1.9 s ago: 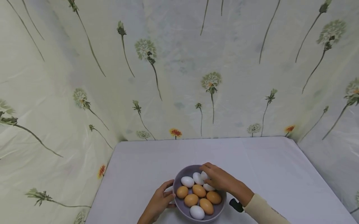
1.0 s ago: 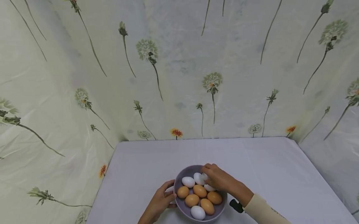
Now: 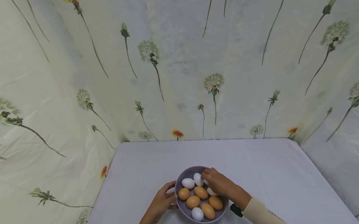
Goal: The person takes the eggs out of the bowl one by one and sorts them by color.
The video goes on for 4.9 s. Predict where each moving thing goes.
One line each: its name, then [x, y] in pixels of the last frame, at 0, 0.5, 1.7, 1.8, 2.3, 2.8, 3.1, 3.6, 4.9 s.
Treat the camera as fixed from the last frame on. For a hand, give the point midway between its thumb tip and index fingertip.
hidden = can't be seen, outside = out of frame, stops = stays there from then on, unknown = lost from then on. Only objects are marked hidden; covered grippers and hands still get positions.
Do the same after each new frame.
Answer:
white egg: [206, 181] [206, 181] [222, 166] [225, 166] [241, 168] [250, 171] [252, 173] [256, 176] [254, 182]
right hand: [210, 179] [211, 177] [226, 165] [229, 165] [244, 166] [252, 168] [254, 170] [256, 174] [255, 179]

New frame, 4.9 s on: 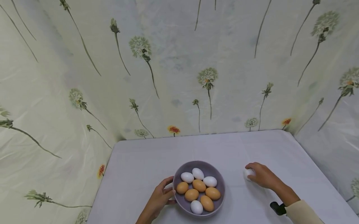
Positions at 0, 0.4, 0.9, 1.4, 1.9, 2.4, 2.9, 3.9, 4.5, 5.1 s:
right hand: [251, 171] [250, 169] [250, 169] [249, 168] [249, 167] [249, 165] [240, 160] [212, 160] [201, 164] [195, 167]

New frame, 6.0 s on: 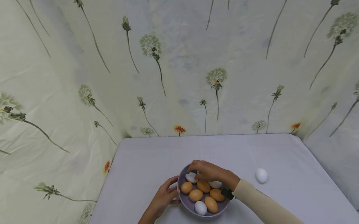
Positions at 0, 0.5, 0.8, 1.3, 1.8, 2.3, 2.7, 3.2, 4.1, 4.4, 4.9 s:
white egg: [191, 177] [192, 178] [192, 179] [191, 181] [192, 180] [193, 176] [198, 173] [205, 169] [228, 162] [238, 162] [254, 164]
right hand: [198, 174] [197, 177] [197, 179] [197, 181] [196, 180] [197, 175] [201, 172] [208, 168] [230, 161] [238, 161] [254, 162]

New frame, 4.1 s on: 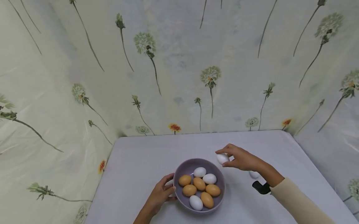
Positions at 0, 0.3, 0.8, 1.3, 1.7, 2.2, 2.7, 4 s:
white egg: [223, 159] [232, 159] [247, 160] [260, 163] [266, 166] [267, 168] [267, 171] [265, 173]
right hand: [225, 158] [233, 157] [248, 158] [260, 161] [266, 163] [266, 165] [266, 167] [264, 169]

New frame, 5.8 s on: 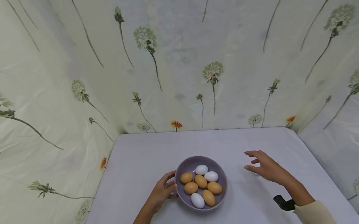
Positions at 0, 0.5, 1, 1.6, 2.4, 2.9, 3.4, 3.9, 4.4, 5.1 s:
white egg: [201, 170] [201, 170] [201, 170] [201, 170] [197, 170] [195, 170] [192, 173] [192, 174] [192, 174] [196, 170]
right hand: [248, 159] [233, 156] [217, 156] [209, 161] [202, 167] [199, 170] [195, 173] [195, 174] [195, 174] [199, 169]

